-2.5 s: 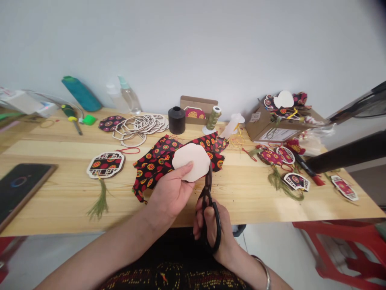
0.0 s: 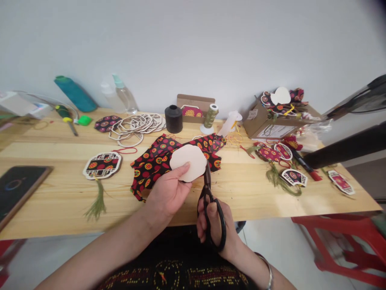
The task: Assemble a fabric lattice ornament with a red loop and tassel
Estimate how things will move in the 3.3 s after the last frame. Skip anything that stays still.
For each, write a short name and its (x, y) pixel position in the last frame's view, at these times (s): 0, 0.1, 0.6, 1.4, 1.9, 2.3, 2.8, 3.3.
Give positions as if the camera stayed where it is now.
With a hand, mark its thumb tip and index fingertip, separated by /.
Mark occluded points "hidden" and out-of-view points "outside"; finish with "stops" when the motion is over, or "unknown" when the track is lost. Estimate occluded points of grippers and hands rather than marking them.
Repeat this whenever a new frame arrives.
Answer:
black scissors: (209, 196) (209, 196) (210, 198) (212, 201) (213, 202) stops
pale octagonal wooden plate: (188, 163) (188, 163) (188, 165) (187, 171) (187, 172) (186, 174) stops
left hand: (189, 163)/(183, 149) (189, 163)/(183, 149) (189, 166)/(182, 152) (188, 171)/(184, 157) (188, 173)/(184, 159) (189, 175)/(185, 161) stops
right hand: (211, 201)/(198, 210) (211, 201)/(198, 211) (211, 202)/(199, 212) (214, 207)/(206, 220) (213, 208)/(209, 222) stops

